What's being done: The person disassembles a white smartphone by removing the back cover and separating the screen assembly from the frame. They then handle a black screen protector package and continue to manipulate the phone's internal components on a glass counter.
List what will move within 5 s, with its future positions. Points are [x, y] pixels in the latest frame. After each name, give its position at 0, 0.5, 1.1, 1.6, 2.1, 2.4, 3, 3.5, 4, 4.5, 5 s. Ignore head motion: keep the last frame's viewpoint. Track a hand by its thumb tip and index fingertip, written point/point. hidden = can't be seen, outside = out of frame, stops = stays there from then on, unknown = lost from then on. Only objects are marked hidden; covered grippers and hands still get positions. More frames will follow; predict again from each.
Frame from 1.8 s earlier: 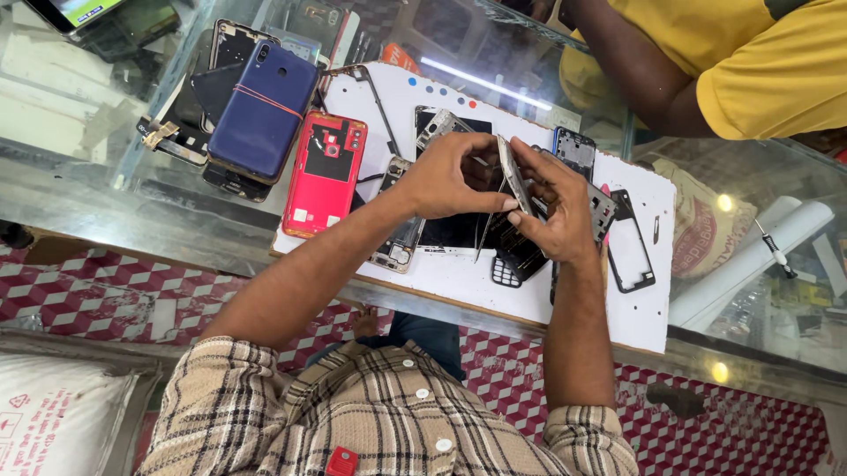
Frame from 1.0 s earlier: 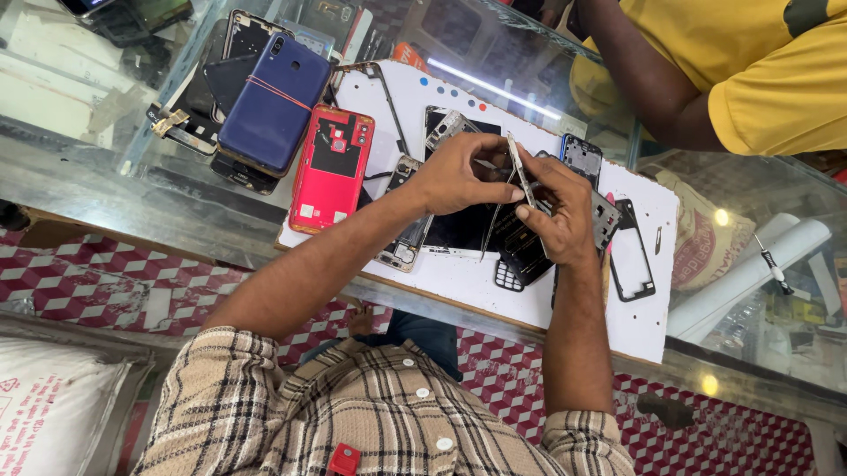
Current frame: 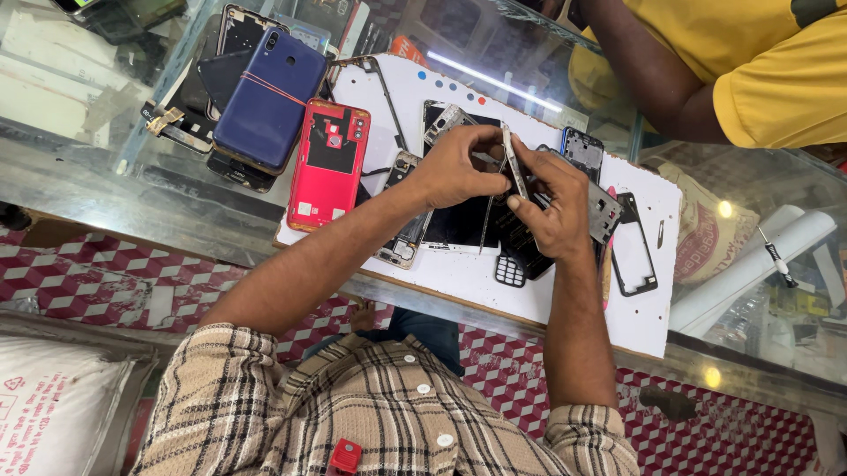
white smartphone with loose screen: [513, 175] [511, 165] [518, 168] [520, 168] [524, 165] [532, 163] [538, 175] [529, 171] [531, 175] stops
left hand: [503, 182]/[516, 153] [501, 165]/[513, 120] [506, 149]/[516, 113] [512, 145]/[518, 110] [513, 144]/[522, 110] [521, 162]/[526, 106] [523, 178]/[540, 113] [529, 176]/[530, 117] [523, 175]/[530, 120] [523, 179]/[529, 123] [525, 183]/[531, 127]
right hand: [508, 200]/[515, 136] [501, 191]/[519, 130] [497, 181]/[525, 128] [499, 179]/[525, 122] [504, 178]/[531, 122] [515, 184]/[539, 125] [539, 189]/[548, 130] [521, 194]/[533, 136] [521, 200]/[530, 137] [521, 207]/[530, 138] [525, 206]/[539, 136]

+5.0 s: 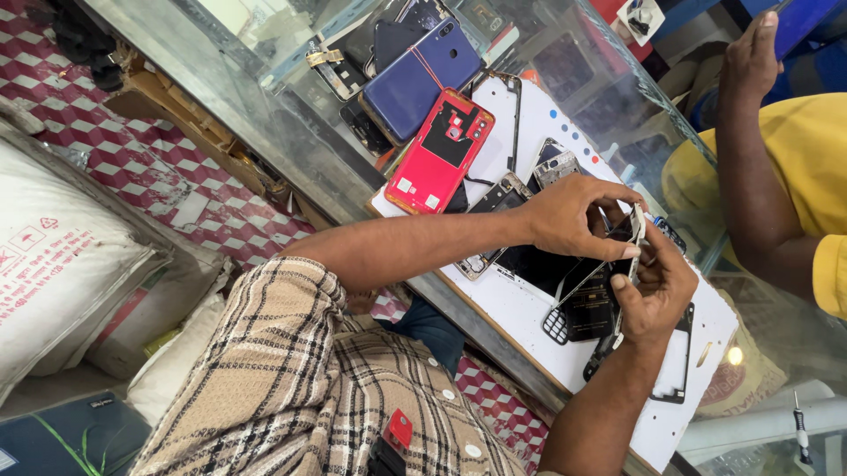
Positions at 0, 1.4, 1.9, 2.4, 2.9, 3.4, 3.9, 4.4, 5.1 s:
white smartphone with loose screen: [631, 257] [622, 257] [622, 257] [624, 260] [613, 258] [612, 258] [606, 260] [596, 256] [588, 253]
left hand: [627, 256]/[642, 210] [628, 252]/[632, 217] [621, 251]/[629, 214] [626, 250]/[632, 211] [607, 249]/[618, 220] [604, 248]/[617, 217] [601, 242]/[614, 220] [580, 244]/[615, 223] [573, 238]/[611, 224]
right hand: [619, 276]/[645, 220] [621, 261]/[636, 225] [622, 261]/[636, 226] [619, 261]/[632, 229] [606, 264]/[620, 226] [606, 263]/[621, 224] [598, 256]/[620, 221] [583, 257]/[621, 223] [570, 254]/[613, 221]

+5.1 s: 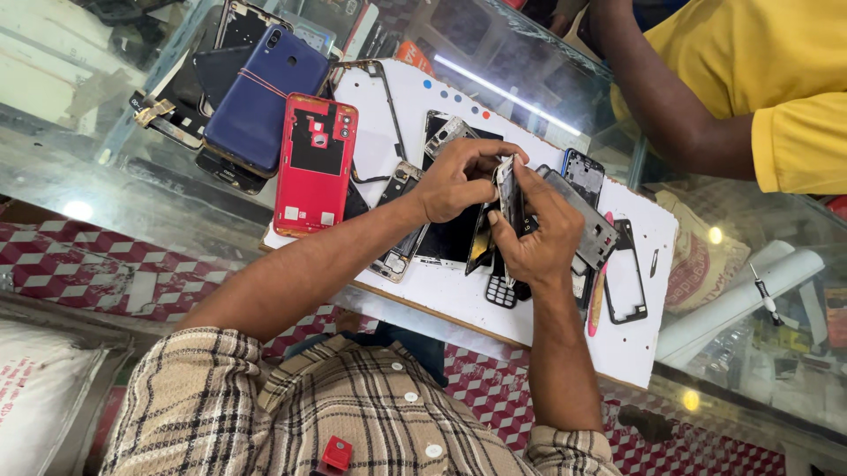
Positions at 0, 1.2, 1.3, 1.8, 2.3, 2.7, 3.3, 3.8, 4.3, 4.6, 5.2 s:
white smartphone with loose screen: [507, 201] [520, 203] [517, 199] [517, 211] [521, 213] [523, 224] [524, 227] [531, 216] [524, 198] [536, 200] [542, 208]
left hand: [488, 191]/[523, 163] [517, 188]/[536, 156] [511, 194]/[538, 158] [489, 215]/[543, 158] [511, 210]/[521, 163] [517, 200]/[512, 169] [512, 198]/[511, 171] [513, 160]/[512, 178] [495, 133]/[513, 165] [498, 149]/[521, 173] [501, 166]/[525, 189]
right hand: [489, 209]/[518, 160] [498, 205]/[527, 159] [493, 209]/[530, 162] [489, 224]/[533, 168] [519, 222]/[525, 168] [527, 214]/[523, 172] [528, 215]/[520, 175] [568, 187]/[525, 175] [531, 214]/[540, 172] [553, 189]/[555, 175] [566, 200]/[572, 191]

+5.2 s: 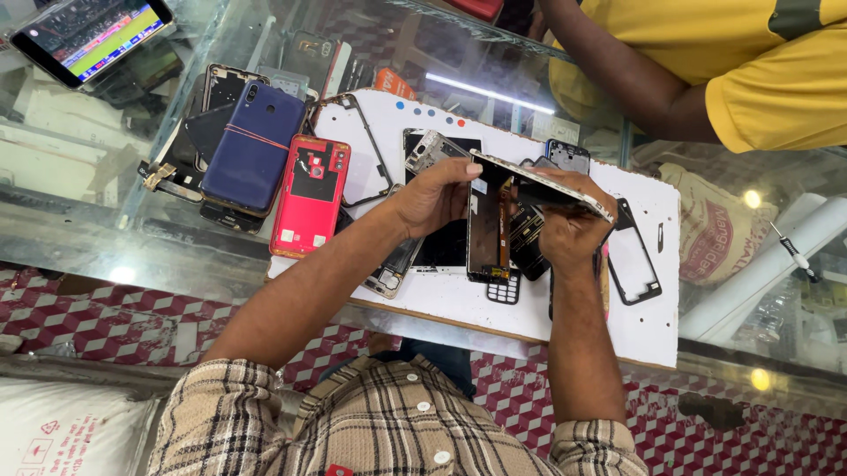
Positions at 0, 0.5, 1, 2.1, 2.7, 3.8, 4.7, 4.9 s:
white smartphone with loose screen: [527, 198] [525, 195] [533, 195] [532, 190] [535, 182] [531, 204] [540, 195] [541, 193]
left hand: [476, 164]/[508, 182] [475, 173]/[510, 182] [481, 176]/[511, 178] [493, 150]/[511, 162] [513, 161]/[514, 127] [527, 182]/[539, 174] [530, 191]/[538, 158] [534, 190]/[539, 158]
right hand: [551, 186]/[552, 177] [558, 199]/[553, 178] [557, 185]/[568, 175] [541, 185]/[537, 161] [564, 170]/[562, 133] [536, 205]/[547, 156] [549, 199]/[554, 151] [550, 194]/[555, 146]

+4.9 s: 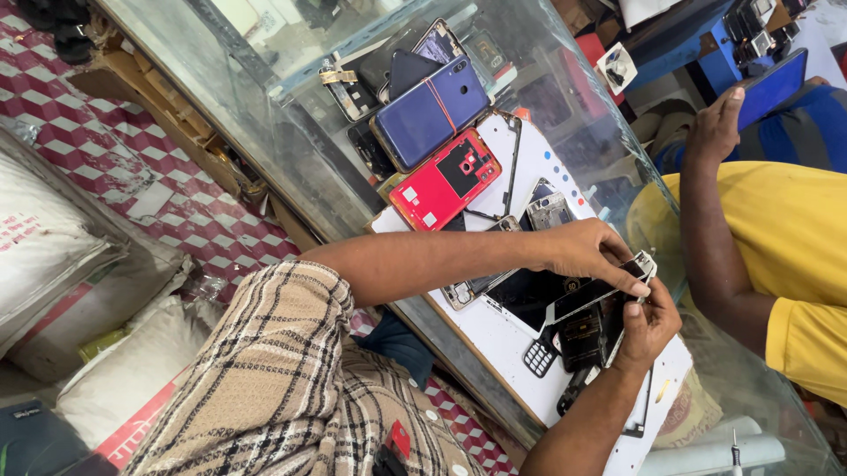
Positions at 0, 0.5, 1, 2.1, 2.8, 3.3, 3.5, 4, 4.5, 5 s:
white smartphone with loose screen: [619, 296] [618, 296] [617, 297] [620, 304] [621, 315] [605, 302] [611, 300] [604, 295] [618, 300] [616, 283]
left hand: [635, 294]/[629, 269] [636, 293]/[626, 268] [638, 295]/[630, 278] [634, 285]/[631, 285] [629, 290]/[636, 285] [615, 286]/[608, 273] [615, 284]/[613, 268] [609, 277]/[605, 259] [646, 285]/[628, 264] [644, 272]/[619, 258]
right hand: [633, 303]/[643, 268] [631, 306]/[641, 263] [631, 304]/[635, 264] [631, 304]/[631, 263] [620, 310]/[626, 268] [615, 303]/[613, 257] [620, 300]/[618, 252] [610, 293]/[615, 250] [635, 301]/[632, 267] [694, 326]/[681, 258]

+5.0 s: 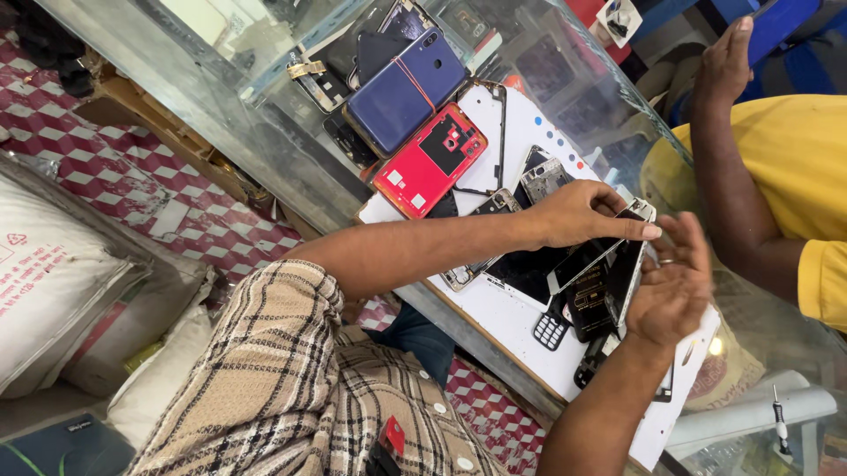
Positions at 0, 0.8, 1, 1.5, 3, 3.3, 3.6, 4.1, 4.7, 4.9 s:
white smartphone with loose screen: [622, 251] [620, 257] [620, 258] [620, 262] [602, 260] [603, 266] [606, 277] stops
left hand: [647, 237]/[626, 225] [643, 256]/[629, 232] [642, 254]/[630, 230] [639, 257]/[631, 238] [631, 273]/[614, 231] [626, 257]/[613, 244] [616, 251]/[611, 244] [603, 251]/[603, 243] stops
right hand: [707, 289]/[692, 217] [646, 270]/[638, 227] [644, 270]/[636, 227] [645, 276]/[633, 238] [625, 286]/[626, 233] [618, 277]/[615, 227] stops

